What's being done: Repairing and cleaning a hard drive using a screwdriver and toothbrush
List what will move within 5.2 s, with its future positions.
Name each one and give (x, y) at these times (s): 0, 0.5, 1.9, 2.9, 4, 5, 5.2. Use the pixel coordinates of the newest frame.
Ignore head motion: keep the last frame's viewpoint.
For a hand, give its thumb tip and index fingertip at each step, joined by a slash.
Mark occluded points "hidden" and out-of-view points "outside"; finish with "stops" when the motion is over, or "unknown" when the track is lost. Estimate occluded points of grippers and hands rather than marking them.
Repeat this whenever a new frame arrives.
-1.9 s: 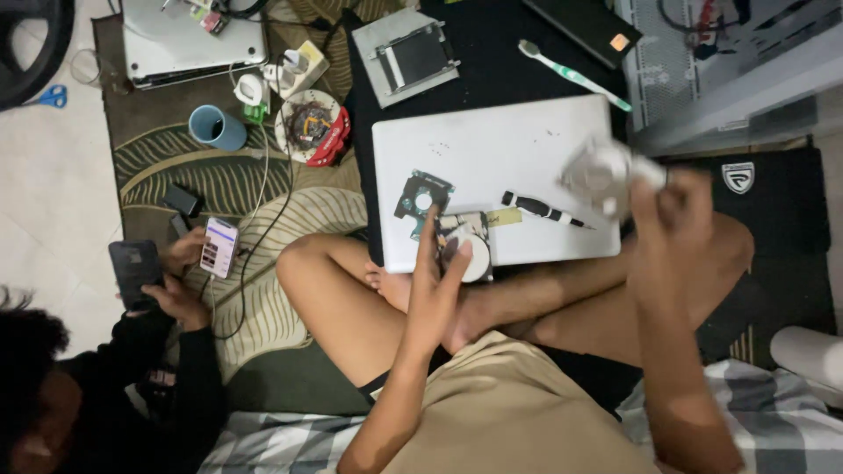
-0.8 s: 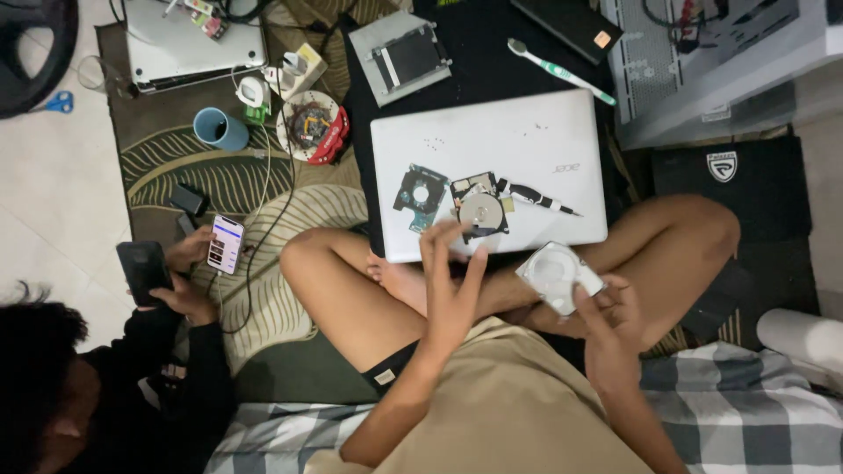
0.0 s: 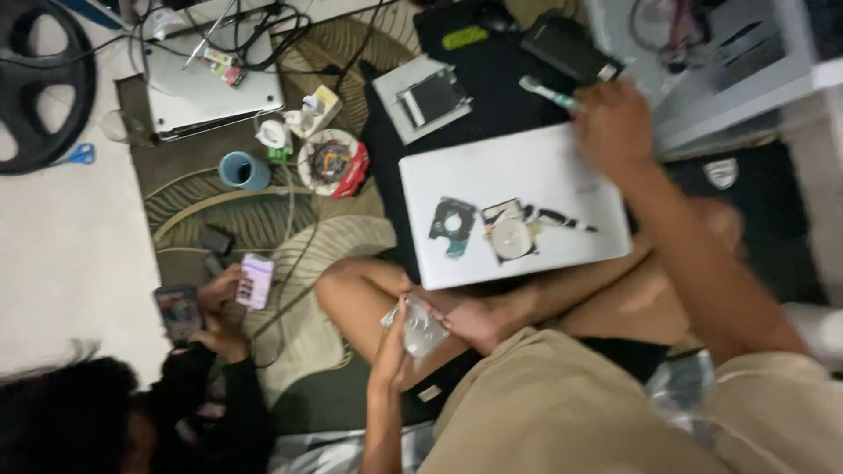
silver hard drive cover with label: (419, 327) (420, 335) (527, 249) (502, 234) (513, 246) (537, 244) (538, 240)
green and white toothbrush: (560, 99) (564, 79) (566, 284) (535, 284) (580, 276) (579, 262) (564, 273)
left hand: (401, 302)/(428, 310) (386, 299)/(437, 308) (487, 236)/(523, 214) (453, 220)/(501, 192) (475, 225)/(502, 227) (483, 213)/(546, 187) (475, 215)/(540, 183)
right hand: (586, 115)/(585, 97) (578, 78)/(582, 76) (576, 295)/(554, 284) (571, 306)/(562, 300) (601, 288)/(592, 269) (603, 278)/(596, 264) (589, 274)/(585, 263)

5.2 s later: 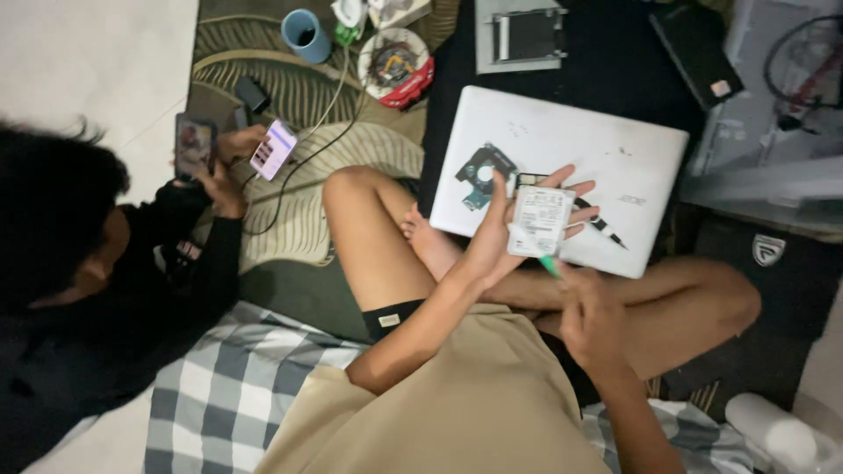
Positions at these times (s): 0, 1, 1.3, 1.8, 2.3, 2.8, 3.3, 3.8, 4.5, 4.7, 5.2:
silver hard drive cover with label: (540, 221) (536, 208) (534, 210) (530, 234) (535, 245) (515, 217) (510, 233) (533, 241) (530, 229) (526, 237) (530, 226)
green and white toothbrush: (549, 265) (551, 268) (587, 267) (611, 252) (586, 268) (545, 285) (569, 277) (551, 265) (581, 266) (567, 263) (574, 249)
left hand: (488, 168)/(571, 165) (495, 165)/(552, 153) (493, 167)/(542, 166) (499, 181)/(561, 196) (501, 190)/(579, 212) (453, 176)/(523, 180) (482, 172)/(530, 184) (485, 175)/(580, 190) (498, 176)/(544, 203) (485, 194)/(528, 222) (484, 195)/(538, 213)
right hand: (574, 279)/(577, 266) (568, 295)/(563, 278) (593, 285)/(593, 264) (619, 274)/(621, 252) (592, 291)/(593, 268) (562, 304)/(554, 305) (577, 295)/(579, 274) (561, 286)/(557, 270) (592, 291)/(591, 269) (553, 288)/(580, 264) (589, 268)/(584, 245)

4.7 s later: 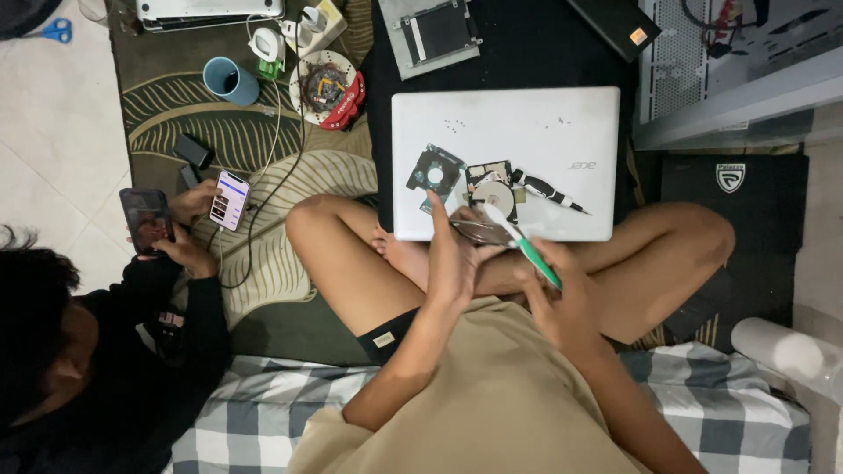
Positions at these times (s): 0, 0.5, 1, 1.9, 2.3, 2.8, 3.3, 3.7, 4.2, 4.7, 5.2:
silver hard drive cover with label: (479, 229) (483, 216) (484, 204) (472, 190) (474, 184) (498, 202) (496, 194) (460, 181) (451, 187) (468, 213) (461, 210)
green and white toothbrush: (524, 245) (527, 229) (507, 249) (532, 229) (534, 228) (525, 202) (518, 210) (517, 237) (556, 220) (522, 228) (527, 220)
left hand: (428, 198)/(479, 213) (429, 198)/(487, 202) (421, 191)/(479, 186) (443, 203)/(452, 179) (456, 206)/(451, 183) (480, 215)/(479, 188) (454, 197)/(477, 178) (433, 197)/(446, 179) (427, 199)/(442, 183) (427, 200)/(482, 206) (421, 203)/(468, 194)
right hand: (517, 272)/(536, 243) (545, 245)/(536, 223) (532, 275)/(522, 265) (554, 241)/(541, 233) (551, 239)/(543, 228) (539, 213)/(535, 207) (537, 220)/(532, 216) (544, 249)/(526, 245) (571, 235)/(563, 224) (537, 241)/(529, 232) (543, 234)/(533, 227)

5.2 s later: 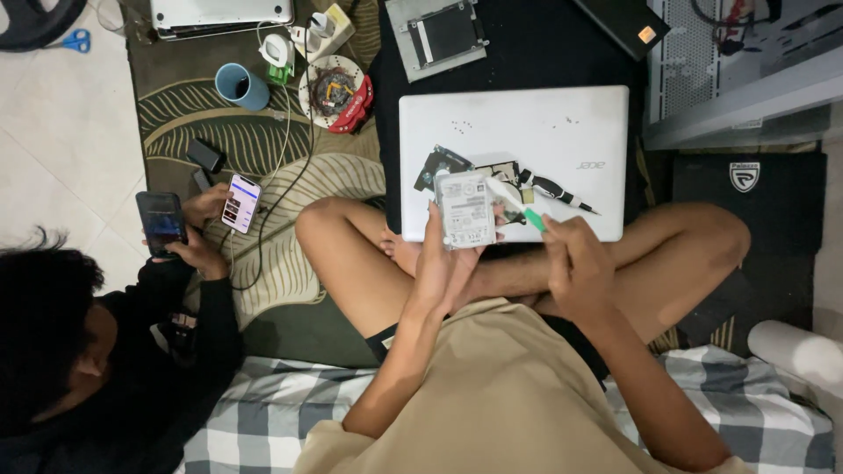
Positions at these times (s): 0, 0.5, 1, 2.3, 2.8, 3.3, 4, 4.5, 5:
silver hard drive cover with label: (466, 209) (466, 204) (488, 227) (480, 236) (588, 241) (585, 246) (543, 226) (525, 222) (521, 230)
hard drive body with platter: (503, 186) (503, 186) (503, 186) (503, 186) (522, 183) (523, 191) (511, 211) (515, 214) (535, 216)
green and white toothbrush: (533, 219) (534, 232) (541, 218) (575, 52) stops
left hand: (426, 203)/(473, 193) (427, 194)/(466, 176) (447, 208)/(514, 215) (485, 245)/(467, 242) (501, 226)/(491, 166) (495, 241)/(483, 174) (473, 222)/(478, 204) (491, 207)/(512, 209) (501, 238)/(511, 209)
right hand: (550, 233)/(540, 226) (554, 246)/(541, 241) (560, 233)/(550, 223) (533, 181)/(527, 169) (599, 245)/(610, 227) (599, 250)/(621, 226) (555, 231)/(584, 187) (535, 223)/(552, 180) (529, 227)/(551, 186)

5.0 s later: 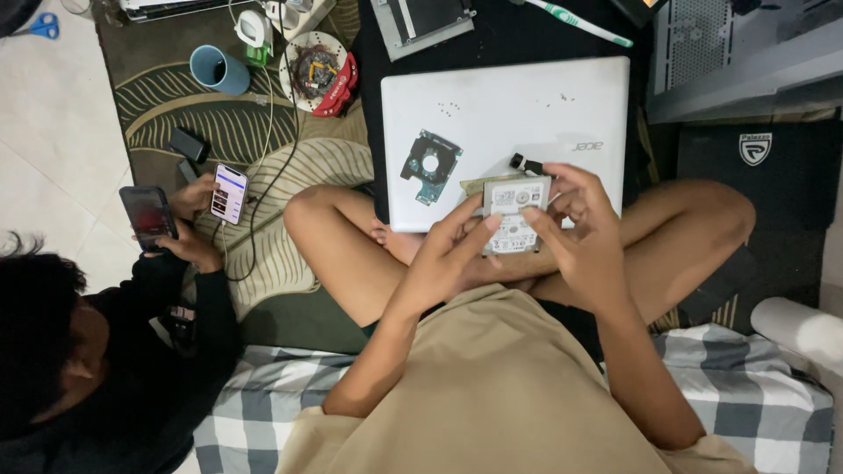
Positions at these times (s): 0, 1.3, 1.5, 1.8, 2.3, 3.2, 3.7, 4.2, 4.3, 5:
silver hard drive cover with label: (514, 215) (505, 220) (505, 221) (506, 226) (506, 222) (473, 213) (525, 170) (531, 171) stops
hard drive body with platter: (511, 219) (504, 225) (505, 225) (506, 226) (505, 225) (473, 216) (525, 173) (531, 174) (532, 168) (532, 168)
black and white screwdriver: (532, 167) (532, 167) (532, 167) (532, 167) (532, 167) (569, 165) (640, 165) (635, 124) (632, 124) (639, 122)
left hand: (492, 224)/(503, 192) (466, 219)/(463, 211) (477, 229)/(466, 201) (478, 235)/(473, 201) (483, 231)/(475, 198) (458, 213)/(446, 190) (514, 157)/(507, 131) (521, 158)/(507, 130) (528, 146)/(520, 121) (537, 101)/(532, 101)
right hand: (523, 211)/(546, 165) (526, 229)/(525, 204) (538, 222)/(532, 221) (543, 222)/(533, 228) (541, 224)/(532, 222) (542, 179)/(556, 158) (604, 175)/(672, 140) (586, 131)/(682, 110) (584, 132)/(675, 109) (582, 135)/(674, 112)

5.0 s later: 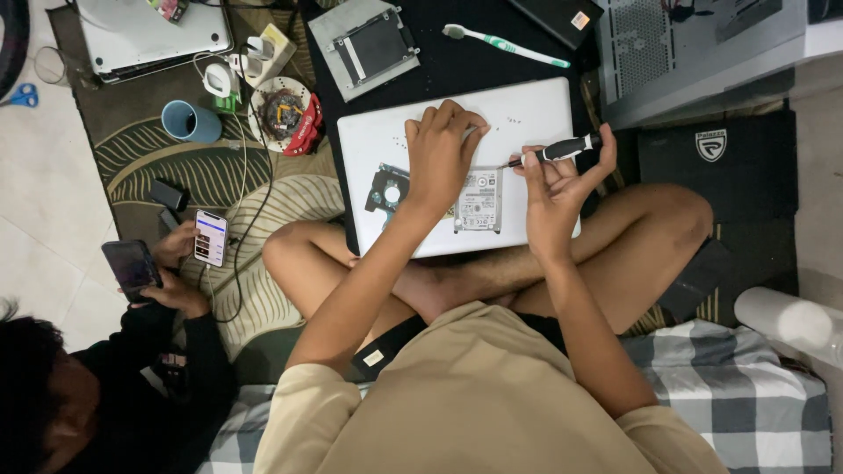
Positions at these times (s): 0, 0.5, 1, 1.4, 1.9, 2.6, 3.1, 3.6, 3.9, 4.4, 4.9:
black and white screwdriver: (558, 150) (577, 190) (580, 247) (573, 250) (572, 245) (592, 116) (577, 114) (566, 111) stops
left hand: (486, 130)/(481, 130) (471, 194)/(487, 189) (479, 228)/(499, 224) (478, 229)/(495, 224) (473, 225)/(496, 210) (476, 154)/(480, 99) (497, 154)/(522, 111) (459, 144)/(466, 125) (470, 168)/(479, 151) (468, 191)/(475, 181) (468, 190)/(475, 180)
right hand: (532, 157)/(610, 130) (551, 196)/(644, 181) (543, 236)/(650, 265) (544, 234)/(642, 272) (540, 227)/(636, 265) (562, 122)/(642, 99) (547, 122)/(625, 95) (537, 124)/(609, 85) (536, 121)/(608, 84) (539, 118)/(613, 88) (540, 120)/(615, 91)

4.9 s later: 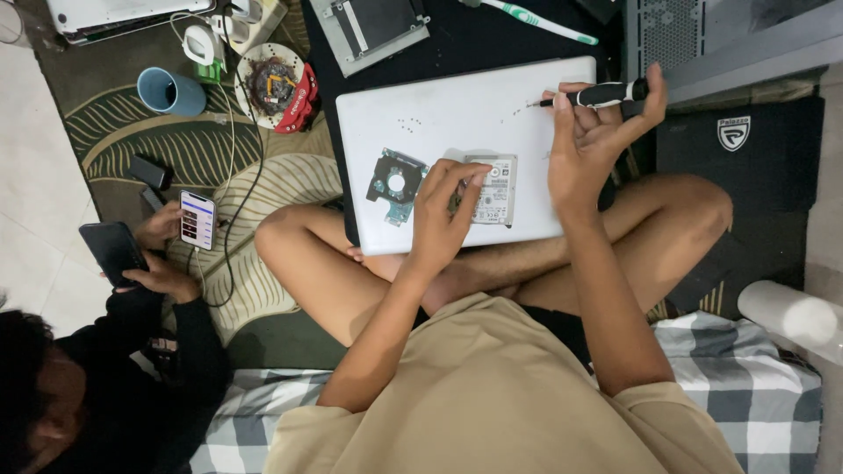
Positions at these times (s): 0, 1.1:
right hand: (560, 104)/(651, 76) (574, 102)/(667, 81)

